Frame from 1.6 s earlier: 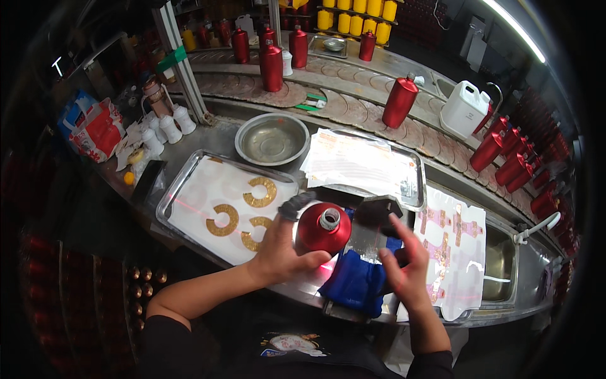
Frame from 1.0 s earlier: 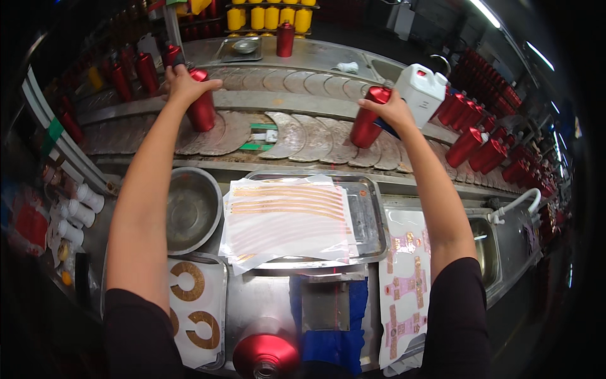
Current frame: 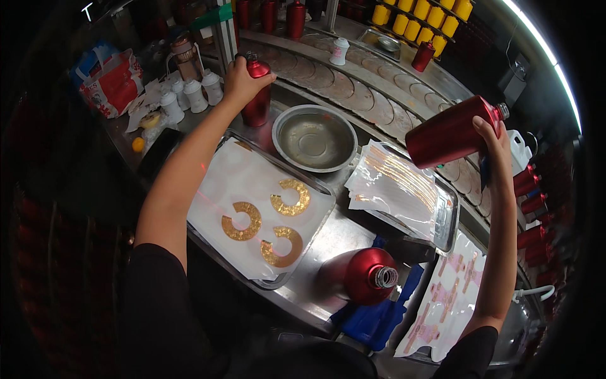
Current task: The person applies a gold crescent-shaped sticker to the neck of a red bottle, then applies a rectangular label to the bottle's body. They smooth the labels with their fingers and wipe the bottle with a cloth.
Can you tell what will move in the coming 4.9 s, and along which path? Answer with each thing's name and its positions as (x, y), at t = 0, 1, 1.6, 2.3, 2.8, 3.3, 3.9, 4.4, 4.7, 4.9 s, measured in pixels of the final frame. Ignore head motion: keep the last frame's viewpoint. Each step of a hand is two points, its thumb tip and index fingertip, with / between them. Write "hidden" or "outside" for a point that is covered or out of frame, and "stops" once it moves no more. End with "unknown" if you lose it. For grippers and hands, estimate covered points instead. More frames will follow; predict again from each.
red bottle: (453, 132) (195, 103) (195, 109) stops
gold crescent sticker: (291, 197) (291, 197) (256, 168) (235, 146) hidden hidden (439, 378) outside (373, 369) (372, 368)
dark blue scraper card: (485, 172) (463, 318) (442, 346) (401, 360) (396, 352) (388, 357) outside outside outside outside
left hand: (274, 77)/(247, 60) (212, 100)/(177, 95) (246, 171)/(222, 142) (256, 163)/(245, 145) (270, 167)/(261, 150) (259, 133)/(252, 121) (464, 348)/(473, 317) (375, 367)/(391, 344) (375, 370)/(382, 352) (369, 372)/(374, 353)
right hand: (476, 116)/(477, 117) (482, 273)/(493, 251) (460, 314)/(472, 297) (429, 333)/(442, 314) (424, 325)/(439, 307) (415, 331)/(431, 309) outside/(387, 358) (385, 364)/(348, 376) (380, 360)/(354, 365) (380, 363)/(366, 361)

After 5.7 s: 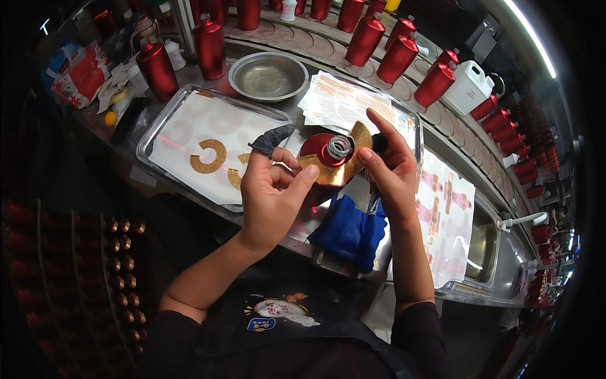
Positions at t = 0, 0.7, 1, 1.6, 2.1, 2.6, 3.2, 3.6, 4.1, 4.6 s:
gold crescent sticker: (341, 169) (343, 175) (338, 178) (341, 178) (333, 177) (329, 177) (329, 175) (330, 174) (330, 175) (322, 167)
left hand: (310, 168)/(292, 143) (328, 180)/(314, 142) (324, 182)/(313, 142) (326, 173)/(318, 141) (319, 173)/(314, 136) (318, 170)/(315, 137) (330, 175)/(316, 137) (328, 175)/(316, 137) (325, 201)/(309, 157) (336, 211)/(328, 180)
right hand: (365, 149)/(368, 112) (350, 178)/(376, 131) (348, 178)/(375, 130) (355, 170)/(371, 133) (344, 178)/(368, 135) (345, 171)/(363, 130) (343, 173)/(362, 129) (335, 172)/(360, 129) (337, 171)/(362, 128) (346, 159)/(357, 125)

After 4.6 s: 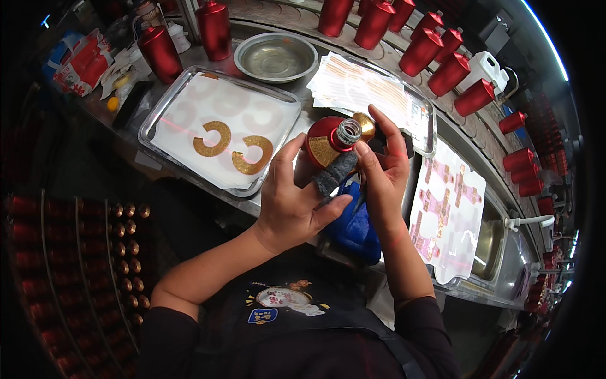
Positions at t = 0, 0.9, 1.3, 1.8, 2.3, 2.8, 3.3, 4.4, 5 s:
red bottle: (328, 147) (333, 152) (334, 154) (339, 159) (335, 162) (334, 161) (332, 161) (298, 150) (293, 148)
gold crescent sticker: (331, 152) (333, 157) (335, 159) (346, 164) (344, 168) (342, 168) (343, 164) (297, 136) (294, 132)
dark blue scraper card: hidden hidden hidden hidden hidden hidden hidden (381, 138) (367, 138)
left hand: (345, 199)/(337, 166) (337, 187)/(329, 118) (338, 190)/(335, 122) (343, 168)/(340, 121) (344, 173)/(346, 129) (339, 173)/(343, 133) (343, 171)/(335, 130) (281, 132)/(290, 107) (282, 126)/(294, 104)
right hand: (356, 144)/(369, 108) (358, 148)/(378, 108) (359, 152)/(377, 112) (377, 155)/(374, 130) (351, 178)/(360, 154) (354, 162)/(359, 149) (350, 172)/(355, 151) (371, 149)/(387, 134) (358, 148)/(376, 136)

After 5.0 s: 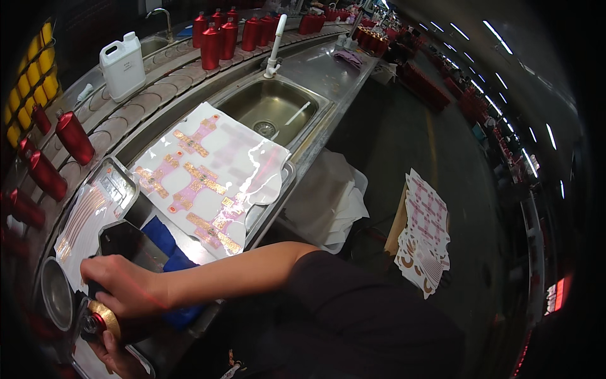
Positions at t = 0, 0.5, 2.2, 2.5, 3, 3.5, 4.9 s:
red bottle: (118, 324) (103, 316) (116, 315) (113, 314) (113, 314) (113, 316) (116, 325)
gold crescent sticker: (106, 319) hidden (117, 318) (116, 317) (115, 318) (115, 320) (121, 329)
dark blue scraper card: (96, 289) hidden (119, 321) (123, 321) (123, 320) (123, 323) (105, 282)
left hand: (100, 331)/(87, 310) (96, 325)/(87, 306) (145, 331)/(95, 306) (137, 312)/(91, 307) (140, 313)/(94, 303) (138, 315)/(95, 308) (141, 334)/(99, 313)
right hand: (104, 297)/(94, 282) (124, 347)/(124, 336) (128, 314)/(110, 323) (131, 316)/(115, 325) (133, 315)/(112, 325) (135, 319)/(112, 328) (103, 291)/(99, 277)

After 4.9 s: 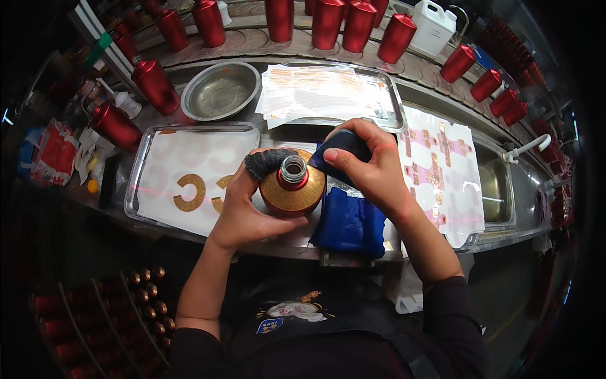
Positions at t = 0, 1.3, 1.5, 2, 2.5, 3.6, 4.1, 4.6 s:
red bottle: (293, 187) (303, 192) (304, 190) (305, 188) (306, 188) (303, 177) (365, 216) (360, 207)
gold crescent sticker: (294, 194) (336, 179) (331, 181) (334, 188) (328, 179) (302, 156) (354, 154) (355, 148)
dark blue scraper card: (339, 155) (367, 155) (352, 147) (305, 136) (362, 181) (371, 207) hidden hidden
left hand: (305, 219)/(290, 160) (328, 221)/(297, 161) (330, 217)/(297, 163) (327, 221)/(286, 158) (330, 213)/(301, 163) (328, 202)/(279, 145) (387, 198)/(341, 167) (388, 189)/(336, 163)
right hand: (329, 158)/(334, 144) (355, 139)/(356, 132) (339, 144)/(340, 136) (298, 140)/(294, 128) (352, 181)/(350, 172) (368, 214)/(371, 190) (365, 268)/(387, 218) (367, 258)/(382, 210)

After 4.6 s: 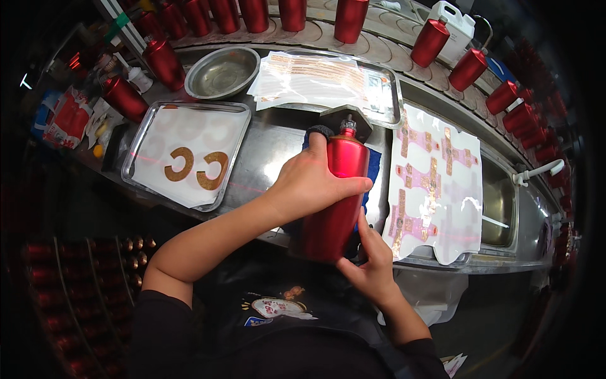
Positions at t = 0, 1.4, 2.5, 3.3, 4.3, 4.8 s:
dark blue scraper card: hidden (419, 200) (431, 190) (356, 96) (339, 108) (328, 92)
thin gold strip label: hidden hidden (372, 129) (300, 89) (279, 88) (289, 89)
left hand: (367, 183)/(319, 151) (271, 50)/(268, 45) (345, 115)/(326, 98) (269, 80)/(256, 75) (260, 84)/(246, 75) (270, 79)/(258, 73)
right hand: (340, 256)/(362, 206) (408, 191)/(417, 159) (397, 139)/(398, 142) (331, 82)/(332, 81) (313, 90)/(297, 86) (296, 77)/(288, 68)

